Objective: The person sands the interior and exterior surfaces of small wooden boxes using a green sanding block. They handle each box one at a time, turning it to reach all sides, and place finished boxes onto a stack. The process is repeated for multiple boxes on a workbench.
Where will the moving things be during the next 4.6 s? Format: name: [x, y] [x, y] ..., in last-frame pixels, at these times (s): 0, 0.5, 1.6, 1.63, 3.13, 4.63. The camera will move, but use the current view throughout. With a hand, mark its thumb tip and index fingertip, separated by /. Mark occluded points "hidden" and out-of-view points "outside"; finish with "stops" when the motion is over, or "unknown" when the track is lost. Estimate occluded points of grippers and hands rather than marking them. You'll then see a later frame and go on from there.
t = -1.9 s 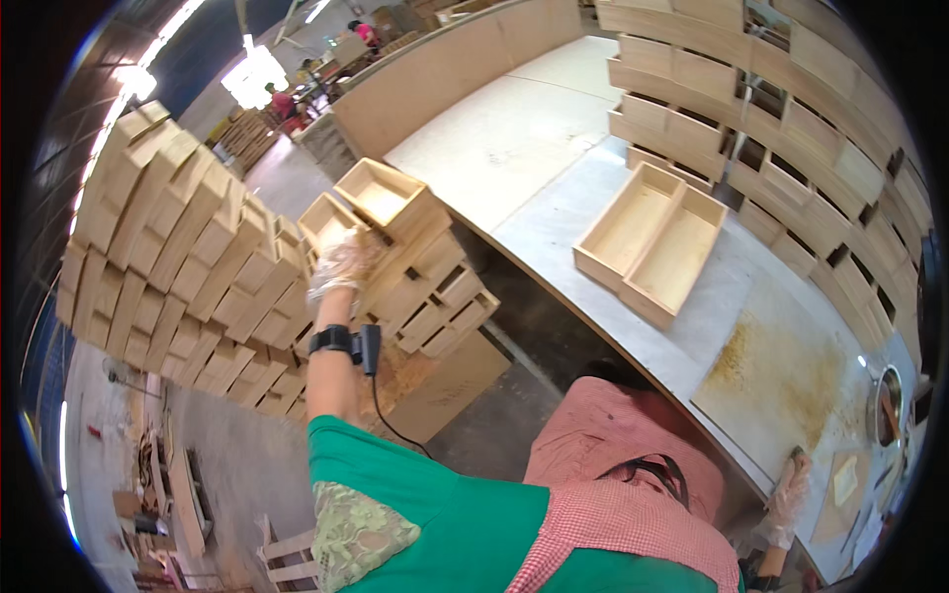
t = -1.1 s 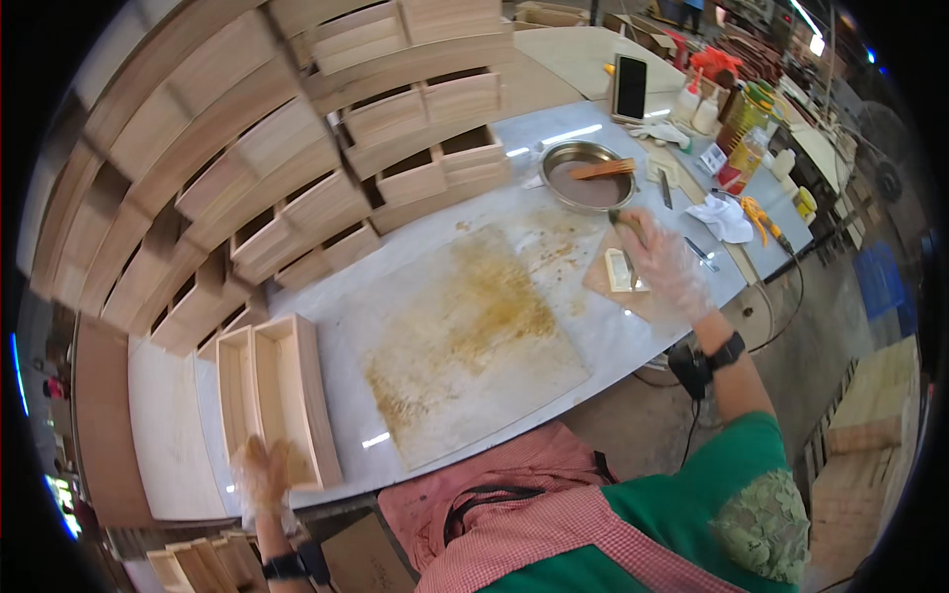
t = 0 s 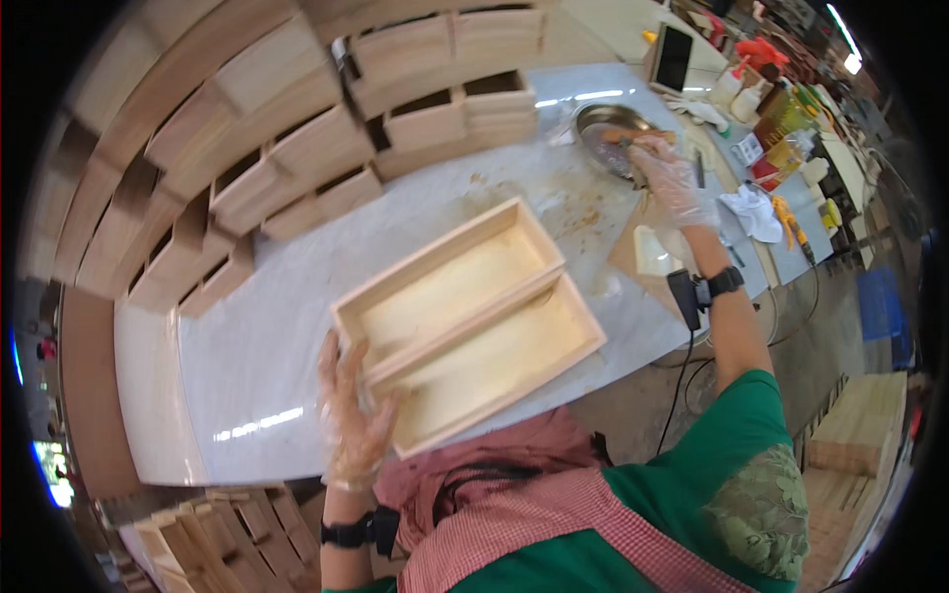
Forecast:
small wooden box: [486, 368] [493, 349] [496, 351] [496, 350] [513, 345] [506, 320]
small wooden box: [448, 286] [446, 280] [441, 288] [442, 287] [463, 263] [443, 282]
green sanding block: [623, 145] [423, 320] [559, 241] [547, 226] [332, 293] [398, 407]
left hand: [398, 390]/[363, 341] [398, 372]/[379, 339] [397, 372]/[384, 361] [397, 372]/[384, 361] [417, 371]/[391, 344] [446, 431]/[377, 366]
right hand: [626, 156]/[628, 143] [434, 345]/[435, 335] [564, 265]/[564, 243] [551, 249]/[551, 226] [335, 315]/[331, 300] [415, 433]/[403, 424]

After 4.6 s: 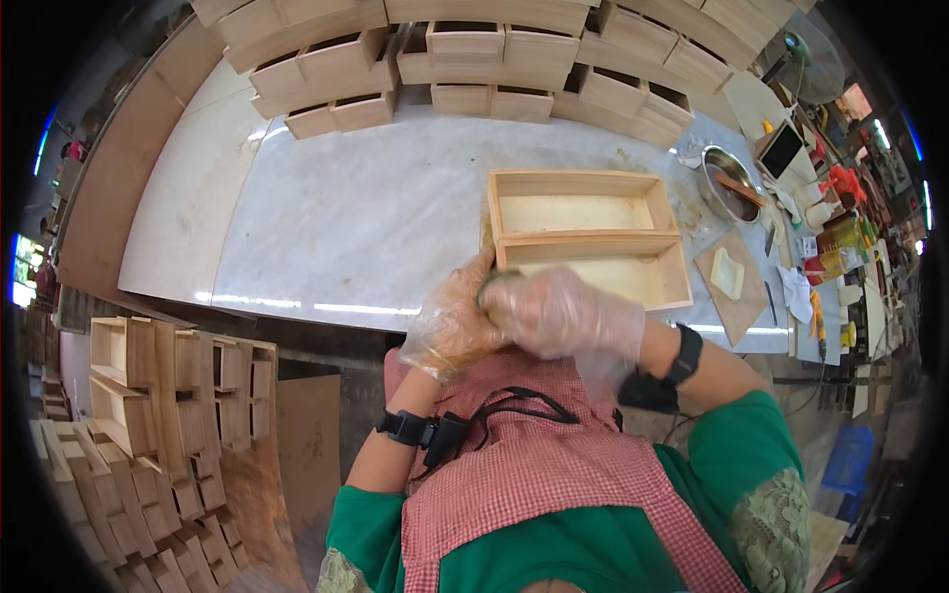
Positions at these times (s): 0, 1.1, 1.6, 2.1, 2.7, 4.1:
green sanding block: [500, 288] [526, 303] [685, 242] [661, 323] [623, 290] [669, 210]
left hand: [533, 330]/[492, 246] [522, 322]/[516, 247] [520, 333]/[515, 297] [523, 330]/[504, 311] [528, 323]/[505, 306] [541, 336]/[519, 268]
right hand: [504, 319]/[495, 307] [523, 333]/[523, 325] [688, 262]/[689, 250] [654, 347]/[656, 332] [619, 310]/[620, 297] [669, 235]/[669, 225]

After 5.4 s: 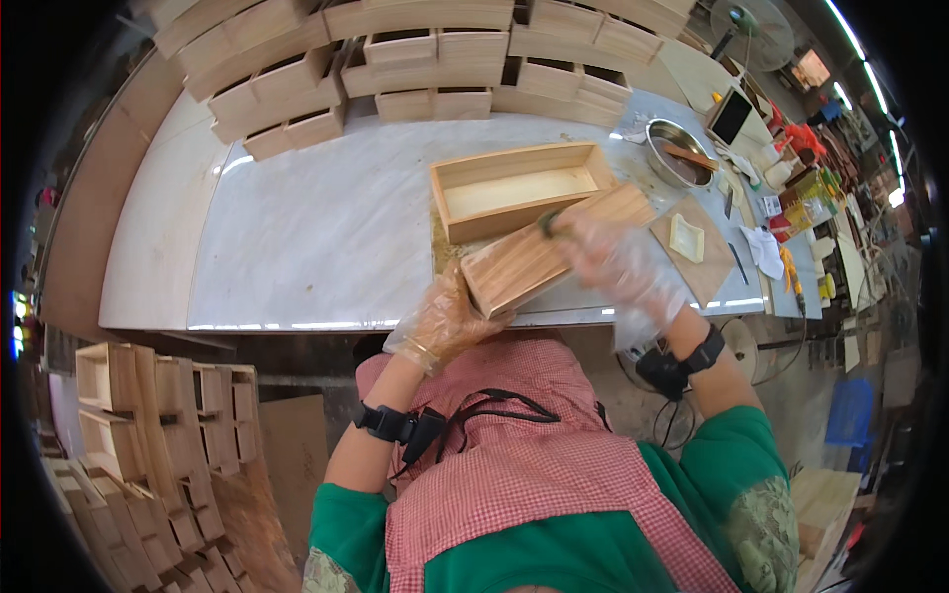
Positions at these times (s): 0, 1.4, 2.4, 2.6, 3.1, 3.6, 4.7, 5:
small wooden box: [552, 252] [558, 248] [521, 182] [476, 200] [514, 188] [515, 183] [537, 176] [530, 183]
green sanding block: [552, 224] [658, 203] [665, 155] [671, 153] [610, 106] [524, 142] [581, 71] [589, 96]
left hand: [515, 310]/[482, 249] [518, 309]/[488, 253] [506, 221]/[415, 99] [483, 258]/[404, 172] [516, 246]/[453, 160] [530, 246]/[476, 166] stops
right hand: [551, 258]/[541, 245] [655, 227]/[658, 211] [668, 168]/[666, 159] [677, 162]/[677, 157] [633, 139]/[622, 106] [559, 169]/[541, 140] [585, 85]/[579, 75] [600, 109]/[597, 93]

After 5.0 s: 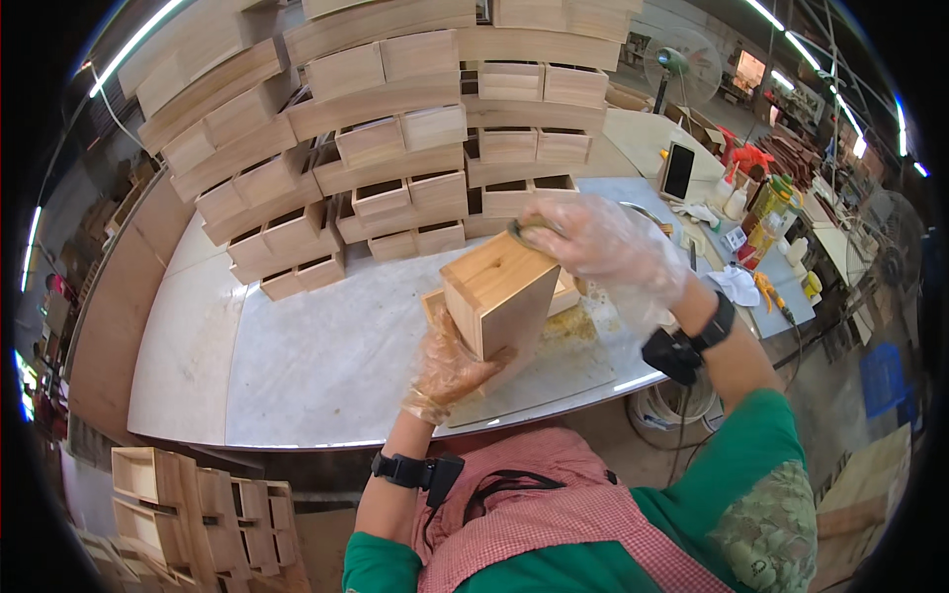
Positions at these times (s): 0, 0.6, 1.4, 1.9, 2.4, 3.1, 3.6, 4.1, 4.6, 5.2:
small wooden box: [501, 304] [497, 283] [533, 345] [530, 339] [531, 347] [519, 351] [526, 346] [530, 341] [527, 342] [524, 348]
green sanding block: [523, 231] [470, 285] [584, 314] [471, 360] [490, 342] [585, 308] [486, 352] [453, 373] [466, 385] [593, 284]
left hand: [509, 357]/[456, 296] [511, 359]/[466, 294] [528, 387]/[501, 319] [486, 405]/[455, 367] [490, 409]/[451, 376] [484, 409]/[450, 369] [486, 406]/[452, 374] stops
right hand: [532, 241]/[530, 225] [488, 339]/[472, 315] [588, 325]/[588, 315] [488, 369]/[482, 359] [519, 338]/[525, 337] [584, 327]/[588, 326] [505, 373]/[502, 365] [479, 387]/[464, 373] [480, 391]/[468, 380] [584, 308]/[581, 300]

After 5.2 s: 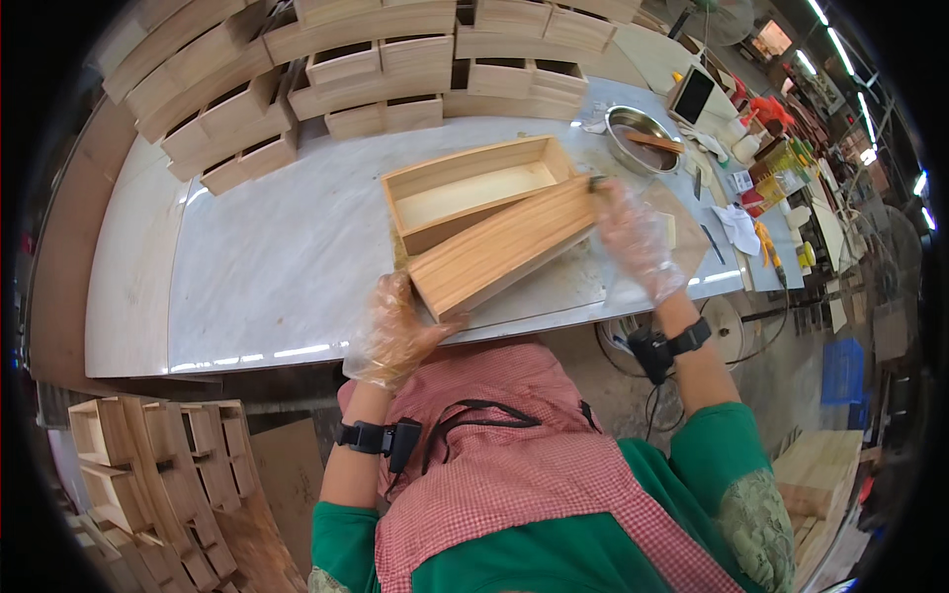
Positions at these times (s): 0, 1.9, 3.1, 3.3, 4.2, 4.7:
small wooden box: [504, 249] [481, 185] [522, 158] [502, 174] [503, 174] [515, 189]
green sanding block: [598, 185] [467, 115] [500, 151] [557, 107] [568, 98] [596, 241]
left hand: [462, 318]/[419, 275] [536, 210]/[475, 145] [534, 210]/[472, 146] [519, 212]/[455, 150] [527, 215]/[464, 144] [503, 142]/[466, 91]
right hand: [583, 211]/[580, 202] [476, 142]/[474, 109] [512, 193]/[508, 156] [574, 121]/[571, 104] [584, 121]/[575, 104] [599, 250]/[597, 240]

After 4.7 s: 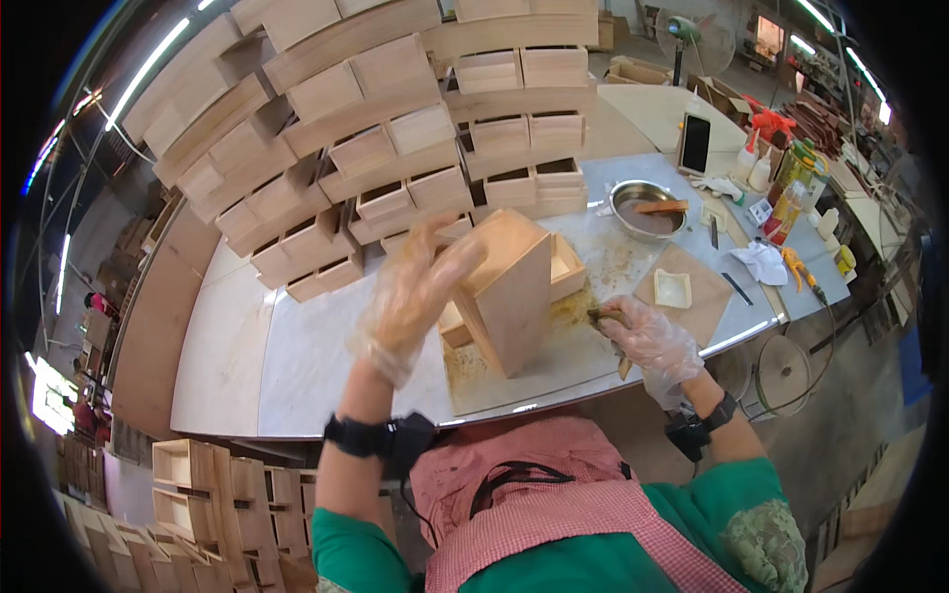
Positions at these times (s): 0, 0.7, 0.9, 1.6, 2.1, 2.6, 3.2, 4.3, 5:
small wooden box: [501, 294] [514, 353] [513, 356] [507, 363] [517, 351] [519, 349] [516, 350] [499, 357] [224, 431]
green sanding block: [601, 317] [484, 346] [505, 329] [526, 301] [431, 334] [419, 379] [440, 393] [565, 284] [590, 349]
left hand: [481, 263]/[456, 226] [422, 378]/[436, 372] [436, 381]/[444, 374] [457, 390]/[446, 373] [456, 383]/[450, 374] [466, 389]/[453, 378] [447, 385]/[444, 378] [424, 382]/[427, 377] [233, 462]/[213, 444]
right hand: [603, 325]/[604, 316] [475, 386]/[466, 370] [509, 348]/[508, 340] [519, 330]/[522, 317] [448, 353]/[437, 340] [435, 399]/[424, 386] [460, 411]/[456, 404] [573, 300]/[576, 283] [595, 354]/[596, 343]

